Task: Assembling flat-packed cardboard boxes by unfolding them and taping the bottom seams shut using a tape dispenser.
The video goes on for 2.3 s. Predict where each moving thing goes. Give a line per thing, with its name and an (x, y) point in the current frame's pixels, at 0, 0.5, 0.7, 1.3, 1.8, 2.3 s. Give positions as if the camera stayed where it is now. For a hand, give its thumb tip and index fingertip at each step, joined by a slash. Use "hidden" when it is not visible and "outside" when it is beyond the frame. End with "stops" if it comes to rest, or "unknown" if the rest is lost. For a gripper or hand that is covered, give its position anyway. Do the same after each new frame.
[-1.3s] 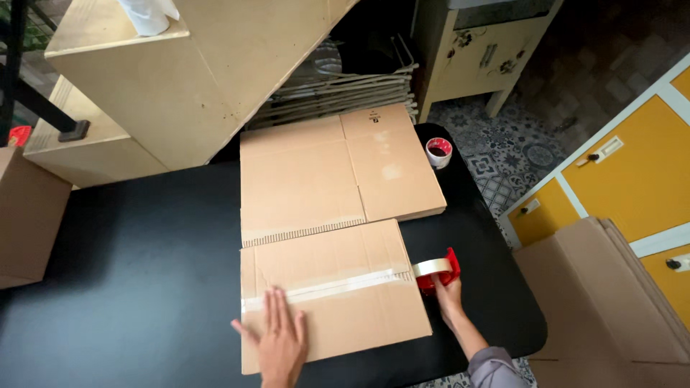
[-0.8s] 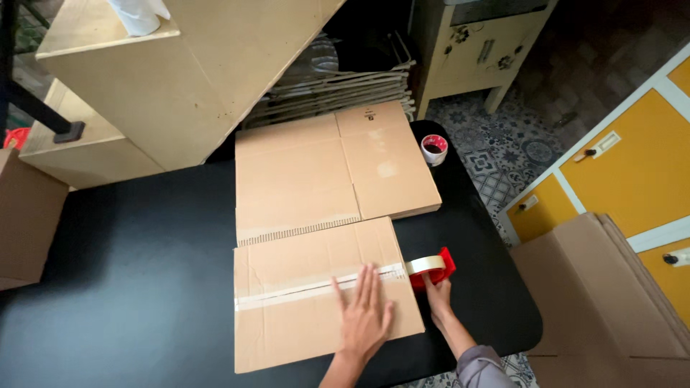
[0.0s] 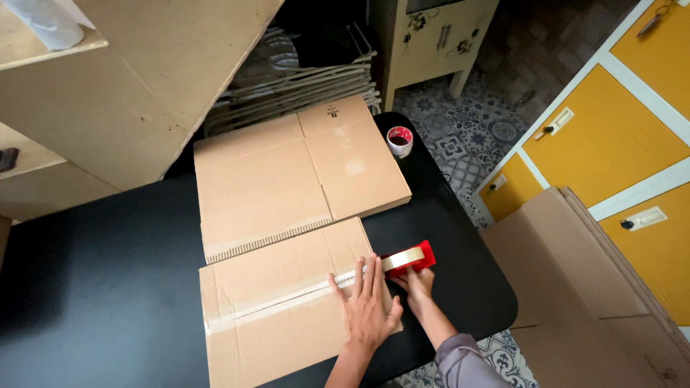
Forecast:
left hand: (396, 302)/(379, 262) (397, 303)/(379, 263) (399, 298)/(382, 257) (403, 281)/(392, 254) (403, 277)/(390, 247) (397, 264)/(387, 261)
right hand: (407, 262)/(407, 263) (413, 265)/(416, 267) (408, 269)/(406, 268) (425, 299)/(421, 297) (391, 280)/(393, 235) (394, 267)/(393, 245)

